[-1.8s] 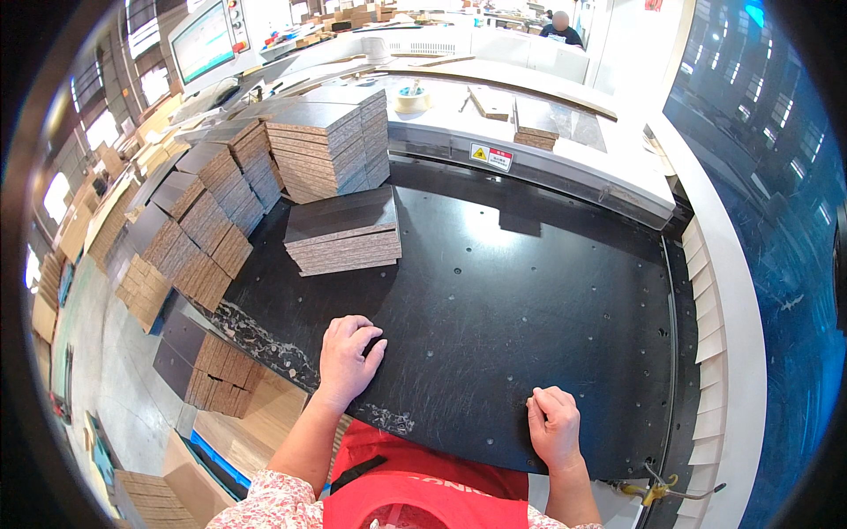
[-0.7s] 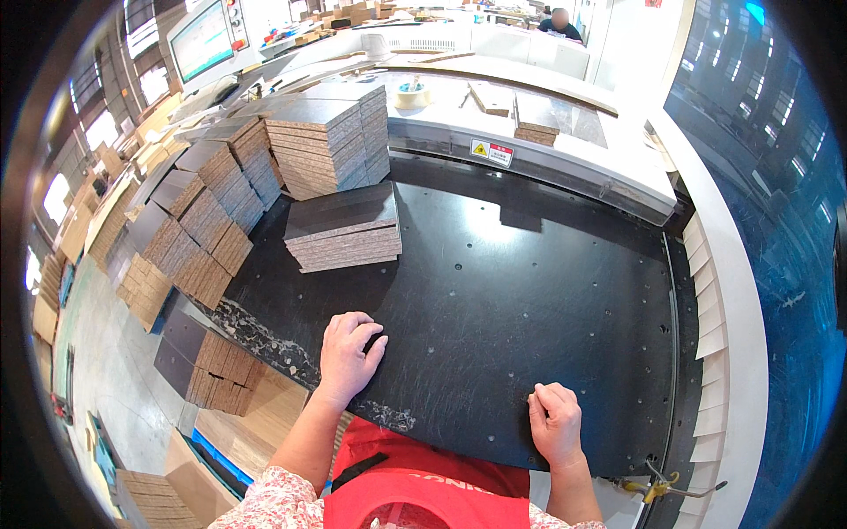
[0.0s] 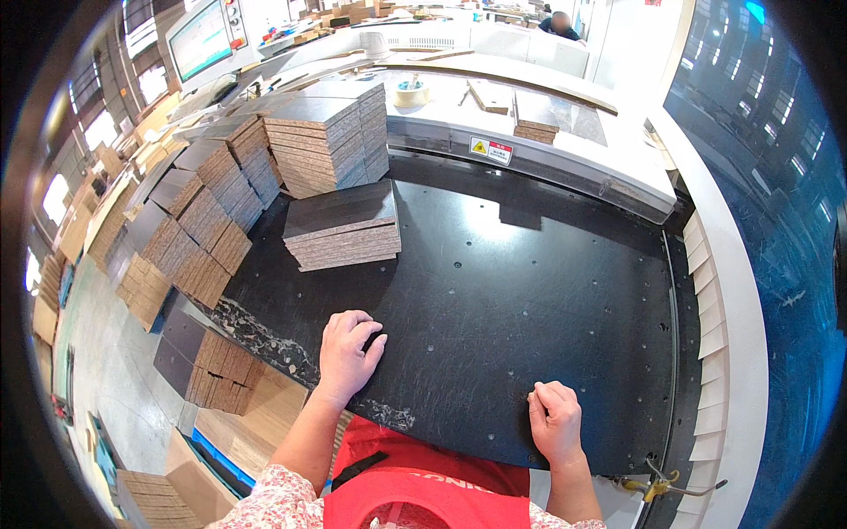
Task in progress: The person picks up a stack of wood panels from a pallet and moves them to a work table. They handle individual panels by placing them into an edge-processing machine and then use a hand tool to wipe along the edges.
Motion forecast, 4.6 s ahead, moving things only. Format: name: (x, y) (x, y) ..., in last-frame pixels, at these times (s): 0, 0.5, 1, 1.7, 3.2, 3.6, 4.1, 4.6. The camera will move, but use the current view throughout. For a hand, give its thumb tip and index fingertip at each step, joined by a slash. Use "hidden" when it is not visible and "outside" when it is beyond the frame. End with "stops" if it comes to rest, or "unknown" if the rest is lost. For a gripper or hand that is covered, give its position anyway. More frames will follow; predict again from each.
dark wood panel with two round holes: hidden hidden hidden hidden (550, 188) (513, 231) (470, 281) (453, 278)
right hand: (530, 396)/(533, 389) (530, 396)/(533, 389) (530, 396)/(534, 389) (529, 397)/(532, 390) (554, 208)/(556, 196) (527, 249)/(525, 244) (432, 252)/(435, 209) (371, 240)/(370, 192)

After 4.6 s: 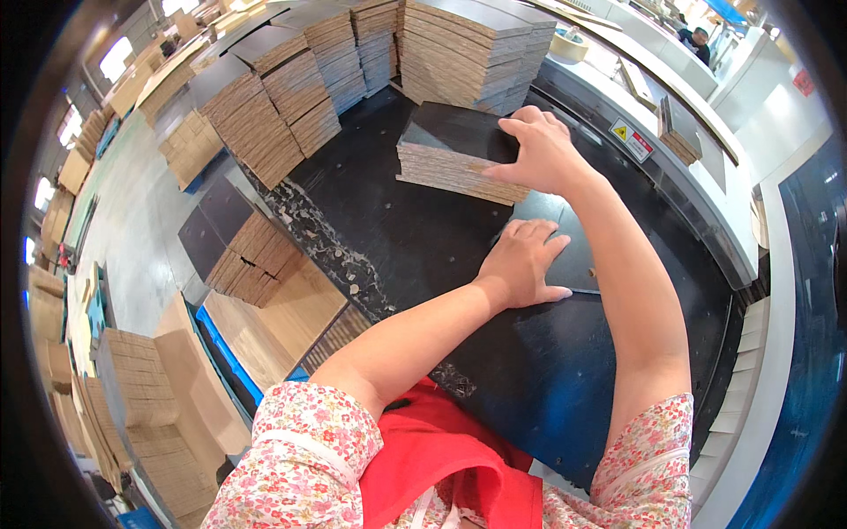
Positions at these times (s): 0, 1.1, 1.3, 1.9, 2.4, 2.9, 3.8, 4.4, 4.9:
dark wood panel with two round holes: (561, 251) (592, 263) (588, 263) (581, 263) (585, 261) (587, 262) stops
plain dark wood panel: (466, 135) (680, 320) (689, 301) (723, 286) (728, 290) (726, 289) (729, 289) (754, 319) (754, 319)
left hand: (566, 291)/(567, 239) (550, 283)/(556, 230) (547, 282)/(555, 231) (535, 287)/(549, 234) (535, 285)/(551, 232) unknown
right hand: (497, 176)/(511, 124) (656, 340)/(669, 333) (668, 312)/(675, 313) (713, 288)/(714, 297) (707, 274)/(712, 298) (707, 272)/(711, 295) (705, 284)/(709, 296) (688, 494)/(746, 450) (695, 517)/(736, 483)

